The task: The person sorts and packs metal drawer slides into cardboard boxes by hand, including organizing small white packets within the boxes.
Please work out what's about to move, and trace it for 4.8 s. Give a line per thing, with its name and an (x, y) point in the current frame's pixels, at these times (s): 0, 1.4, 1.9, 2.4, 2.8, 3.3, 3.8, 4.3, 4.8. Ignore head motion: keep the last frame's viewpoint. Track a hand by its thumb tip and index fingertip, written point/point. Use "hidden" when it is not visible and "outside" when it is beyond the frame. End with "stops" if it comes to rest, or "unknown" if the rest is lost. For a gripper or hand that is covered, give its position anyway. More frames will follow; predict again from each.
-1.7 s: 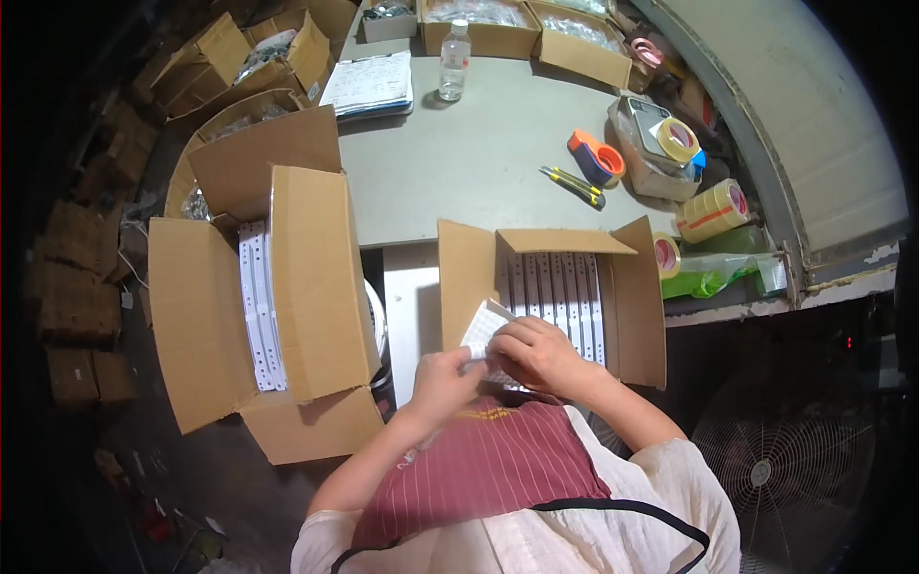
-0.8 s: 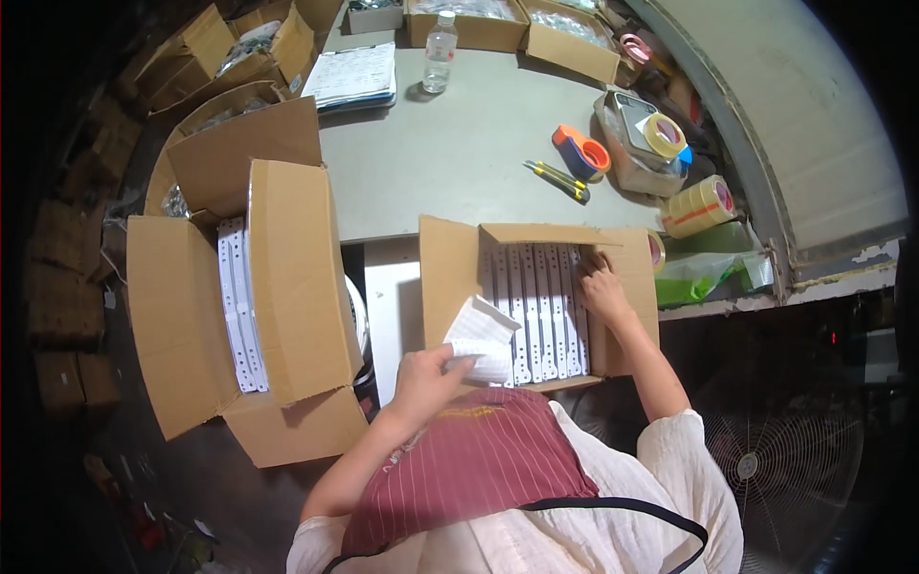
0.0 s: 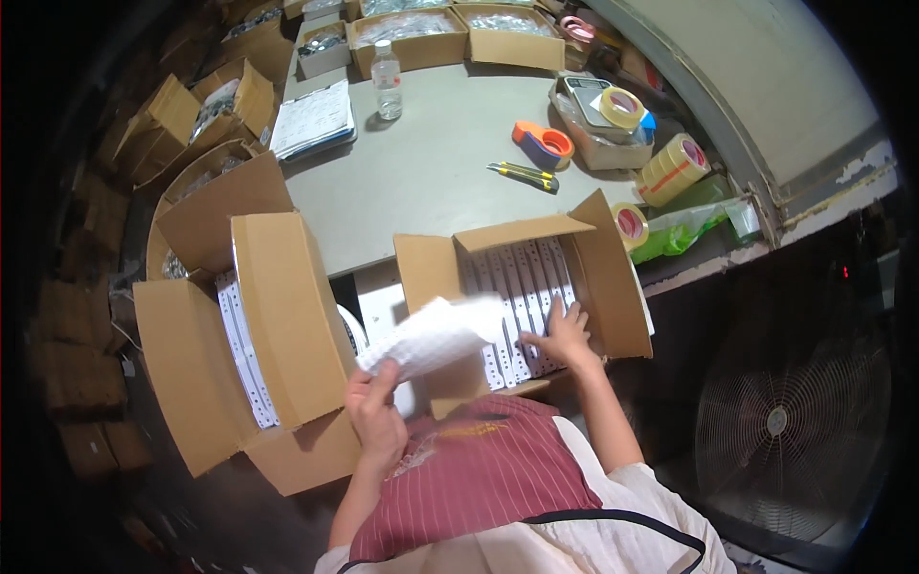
white sticker sheet: (431, 336) (305, 419) (284, 487) (190, 461) (197, 452) (197, 444) (192, 450) (181, 431) (183, 429)
bundle of white drawer slides: (559, 287) (582, 295) (571, 323) (210, 500) (255, 360) (303, 321) (275, 348) (275, 348) hidden
left hand: (388, 363)/(388, 346) (308, 463)/(298, 437) (266, 532)/(255, 506) (168, 481)/(167, 448) (181, 463)/(182, 441) (183, 454)/(185, 437) (176, 464)/(176, 439) (169, 452)/(164, 429) (168, 446)/(170, 424)
right hand: (523, 341)/(564, 299) (545, 336)/(577, 289) (572, 348)/(563, 303) (342, 528)/(306, 483) (289, 375)/(304, 347) (322, 354)/(317, 312) (384, 485)/(351, 449) (549, 336)/(573, 302) (523, 356)/(553, 310)

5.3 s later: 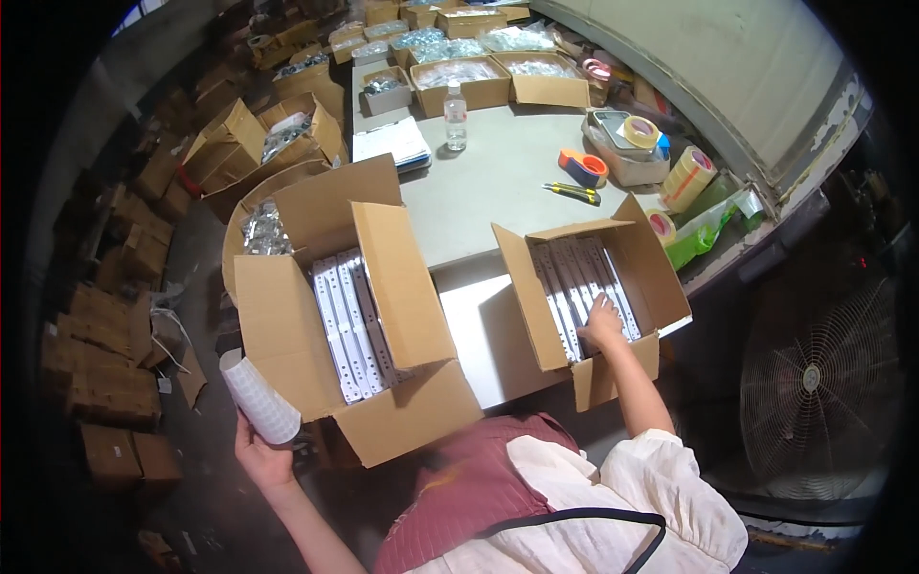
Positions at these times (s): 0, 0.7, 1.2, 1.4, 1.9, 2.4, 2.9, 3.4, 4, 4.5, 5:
bundle of white drawer slides: (593, 291) (594, 287) (585, 299) (586, 306) (461, 373) (342, 321) (369, 317) (363, 321) (349, 321) (357, 315) (358, 312)
left hand: (240, 412)/(246, 392) (248, 403)/(256, 383) (253, 398)/(261, 380) unknown
right hand: (577, 334)/(605, 294) (581, 328)/(607, 299) (594, 318)/(594, 321) (594, 330)/(597, 328) (518, 439)/(503, 386) (359, 357)/(369, 324) (397, 320)/(404, 301) (389, 330)/(401, 295) (351, 356)/(370, 334) (383, 350)/(386, 319) (366, 331)/(377, 313)

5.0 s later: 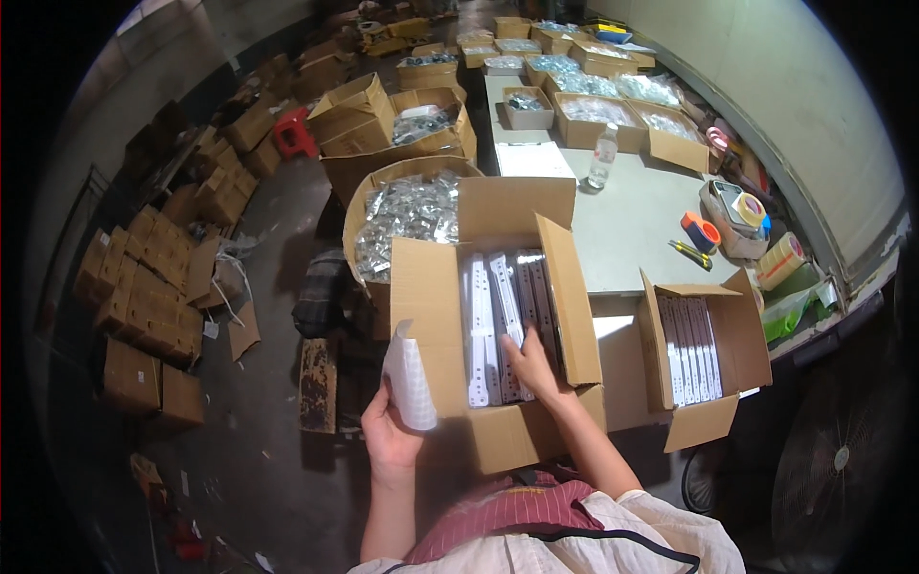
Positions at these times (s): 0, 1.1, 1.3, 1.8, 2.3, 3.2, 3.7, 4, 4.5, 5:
white sticker sheet: (409, 380) (410, 380) (407, 380) (395, 372) (388, 365) (407, 392) (380, 411) (330, 422) (356, 411) (349, 419)
bundle of white drawer slides: (672, 350) (672, 350) (672, 350) (672, 350) (662, 348) (677, 348) (506, 357) (478, 320) stops
left hand: (385, 383)/(398, 361) (385, 379)/(398, 360) (383, 382)/(396, 363) (374, 376)/(389, 357) (367, 373)/(378, 354) (382, 394)/(393, 376) (349, 411)/(358, 390) (313, 429)/(301, 406) (336, 416)/(332, 404) (330, 432)/(327, 423)
right hand: (505, 338)/(515, 323) (497, 336)/(506, 308) (502, 345)/(506, 312) (516, 366)/(514, 351) (654, 378)/(671, 372) (679, 365)/(682, 365) (516, 380)/(502, 378) (468, 351)/(497, 319) (469, 357)/(497, 313) (484, 392)/(485, 383)

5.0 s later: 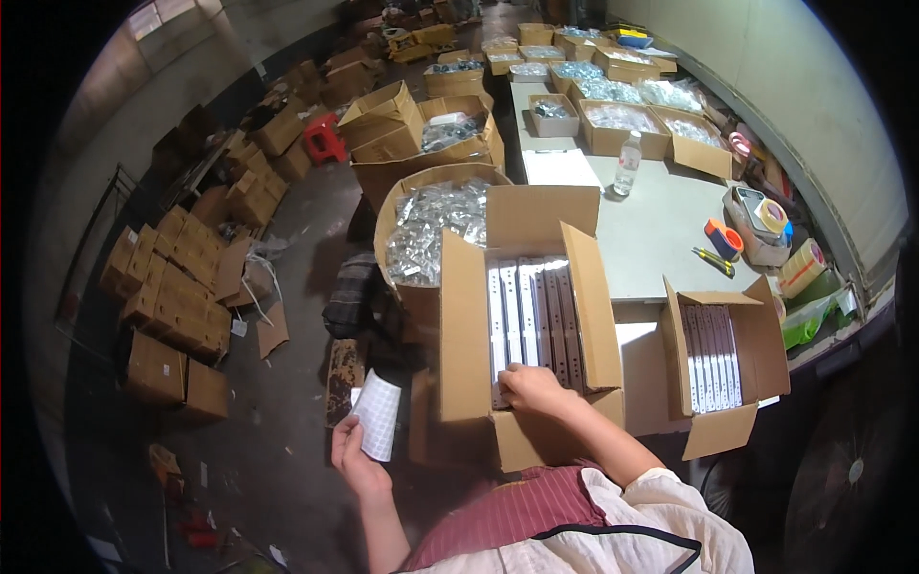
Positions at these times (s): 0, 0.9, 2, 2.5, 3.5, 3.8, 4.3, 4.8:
white sticker sheet: (376, 415) (399, 407) (626, 411) (705, 407) (669, 386) (671, 386) (675, 380) (669, 364)
left hand: (357, 427)/(354, 418) (419, 429)/(406, 406) (636, 425)/(637, 397) (711, 403)/(703, 390) (665, 375)/(654, 372) (666, 371)/(658, 370) (668, 366)/(661, 365) (659, 359)/(654, 357)
right hand: (508, 394)/(509, 385) (676, 350)/(681, 318) (660, 429)/(661, 409) (721, 406)/(714, 398) (700, 362)/(701, 353) (676, 350)/(676, 345) (683, 350)/(678, 339) (694, 346)/(693, 339)

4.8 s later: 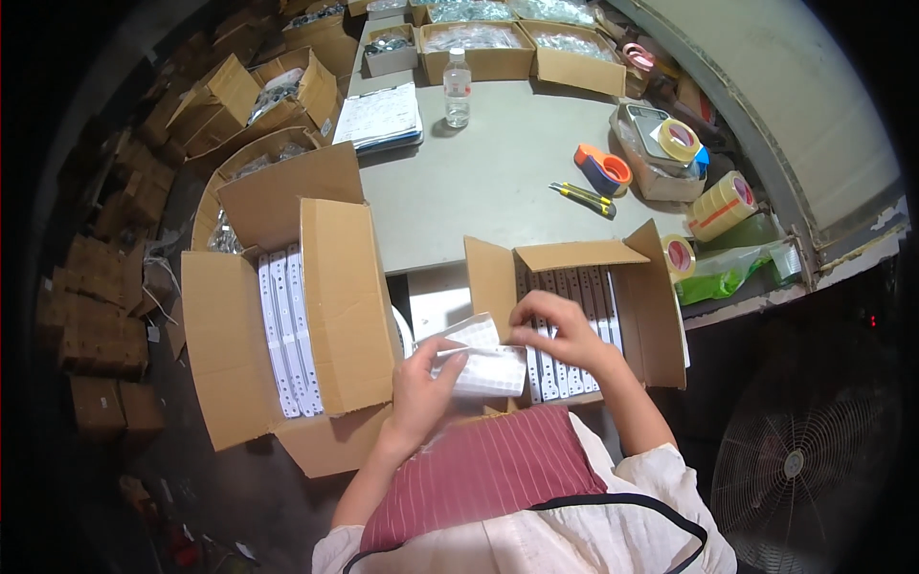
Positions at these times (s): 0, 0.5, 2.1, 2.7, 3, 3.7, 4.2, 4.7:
right hand: (517, 337)/(521, 325) (510, 362)/(507, 352) (513, 357)/(510, 347) (513, 362)/(514, 359) (544, 317)/(547, 309) (588, 293)/(578, 273) (546, 315)/(551, 305) (521, 360)/(521, 348)

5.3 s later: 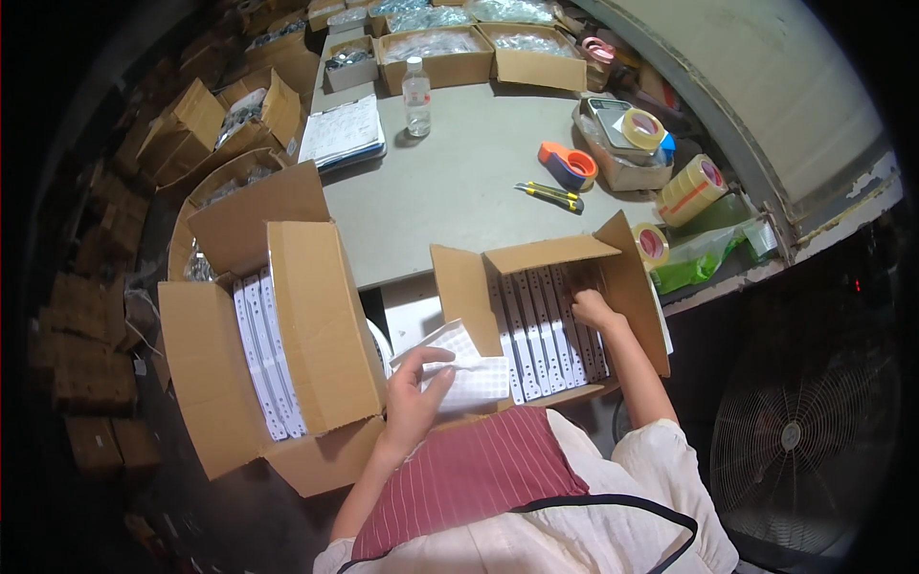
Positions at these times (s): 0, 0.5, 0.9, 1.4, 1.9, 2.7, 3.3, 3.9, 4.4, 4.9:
left hand: (451, 373)/(449, 360) (458, 374)/(446, 338) (460, 371)/(456, 335) (462, 376)/(465, 338) (465, 375)/(464, 340) stops
right hand: (576, 306)/(571, 298) (495, 348)/(494, 337) (480, 368)/(483, 358) (485, 368)/(488, 363) (507, 336)/(507, 332) (583, 309)/(585, 311) (489, 372)/(489, 358) (496, 358)/(496, 347) (590, 297)/(595, 297) (557, 341)/(562, 337)

